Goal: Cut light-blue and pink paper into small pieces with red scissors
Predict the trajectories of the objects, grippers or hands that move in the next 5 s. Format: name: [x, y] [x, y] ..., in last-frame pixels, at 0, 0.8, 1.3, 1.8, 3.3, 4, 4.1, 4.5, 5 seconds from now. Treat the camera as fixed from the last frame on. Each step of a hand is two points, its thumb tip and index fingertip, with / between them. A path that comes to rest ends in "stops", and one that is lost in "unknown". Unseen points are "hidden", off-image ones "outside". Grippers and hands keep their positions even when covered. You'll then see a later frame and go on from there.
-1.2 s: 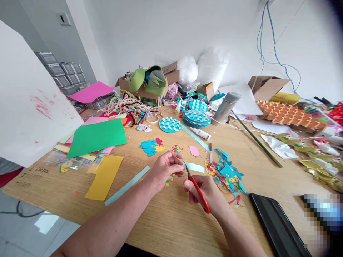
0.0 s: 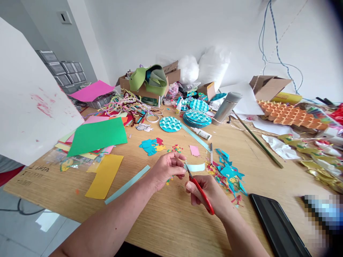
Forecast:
short light-blue paper strip: [197, 168] [199, 171] [201, 172] [194, 174] hidden hidden hidden hidden hidden

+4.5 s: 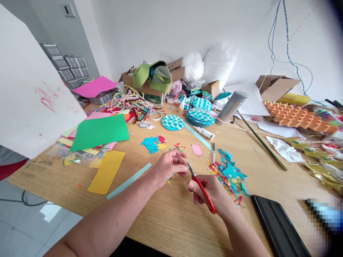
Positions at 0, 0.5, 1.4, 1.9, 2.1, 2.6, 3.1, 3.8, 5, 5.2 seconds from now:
red-handled scissors: [201, 187] [201, 187] [206, 181] [205, 178] [206, 178] [207, 178] [214, 175] [224, 179] [215, 178] [209, 178]
short light-blue paper strip: hidden hidden [185, 176] [185, 176] [185, 176] [190, 179] [194, 178] [202, 154] [186, 150] [186, 152]
left hand: [191, 169]/[188, 158] [189, 167]/[187, 157] [182, 165]/[180, 157] [172, 167]/[172, 166] [180, 177]/[179, 171] [180, 177]/[180, 176] [180, 174]/[183, 176] [196, 172]/[194, 165] [194, 167]/[191, 167] [193, 166]/[191, 166]
right hand: [184, 183]/[195, 196] [184, 184]/[195, 197] [189, 175]/[195, 185] [196, 172]/[196, 170] [196, 170]/[197, 170] [198, 169]/[198, 170] [203, 165]/[205, 164] [210, 167]/[200, 162] [196, 168]/[199, 165] [189, 172]/[195, 172]

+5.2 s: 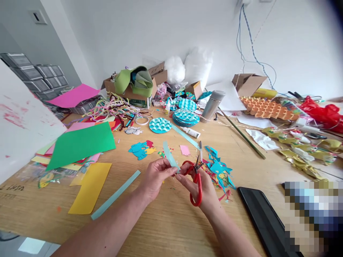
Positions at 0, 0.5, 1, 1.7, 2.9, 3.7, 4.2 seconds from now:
red-handled scissors: [195, 178] [197, 178] [199, 178] [201, 178] [200, 180] [186, 189] [186, 190]
short light-blue paper strip: [169, 156] [163, 159] [167, 162] [164, 160] [163, 197] [166, 189] [165, 187]
left hand: [178, 168]/[178, 169] [179, 170]/[177, 171] [178, 170]/[177, 173] [178, 166]/[178, 167] [188, 186]/[181, 186] [178, 169]/[174, 166] [177, 165]/[174, 170]
right hand: [175, 175]/[182, 174] [178, 174]/[182, 170] [184, 172]/[185, 171] [183, 170]/[185, 166] [183, 177]/[184, 174] [169, 182]/[177, 192] [169, 183]/[175, 194]

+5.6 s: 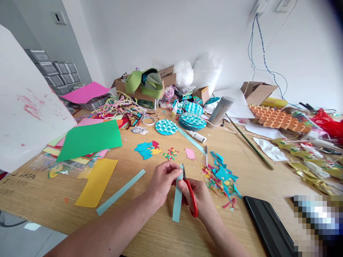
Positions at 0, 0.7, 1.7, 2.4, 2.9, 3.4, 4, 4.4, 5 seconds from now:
short light-blue paper strip: [178, 196] [179, 198] [177, 196] [175, 196] [173, 195] [169, 193] [166, 191] [162, 190] [161, 190]
right hand: [176, 180]/[182, 197] [175, 181]/[183, 197] [174, 181]/[181, 197] [173, 182]/[180, 198] [173, 183]/[181, 198] [173, 183]/[181, 198] [174, 184]/[183, 198] [174, 187]/[183, 200] [175, 188]/[183, 201]

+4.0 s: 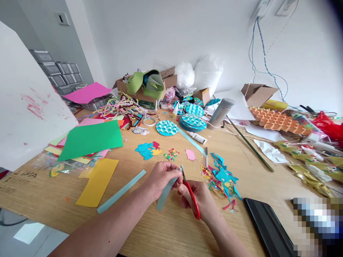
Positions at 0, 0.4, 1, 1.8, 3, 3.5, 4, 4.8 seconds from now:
red-handled scissors: [190, 193] [190, 193] [191, 194] [192, 197] [201, 190] [193, 192] stops
short light-blue paper strip: [166, 191] [163, 190] [161, 190] [157, 190] [171, 160] [162, 168] [160, 170] [162, 163]
left hand: [184, 173]/[180, 174] [183, 173]/[179, 173] [182, 175]/[179, 175] [181, 177]/[178, 178] [172, 170]/[177, 160] [187, 171]/[184, 171] [187, 173]/[182, 177] [185, 172]/[182, 174]
right hand: [174, 185]/[183, 199] [174, 187]/[183, 200] [176, 188]/[183, 202] [176, 193]/[185, 207] [194, 172]/[186, 190] [179, 182]/[181, 197] [178, 184]/[179, 197] [176, 185]/[181, 199]

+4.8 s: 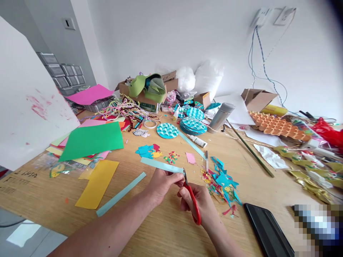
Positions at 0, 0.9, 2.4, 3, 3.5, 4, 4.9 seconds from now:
short light-blue paper strip: [162, 166] [168, 161] [178, 166] [181, 166] [184, 167] [185, 170] [187, 173]

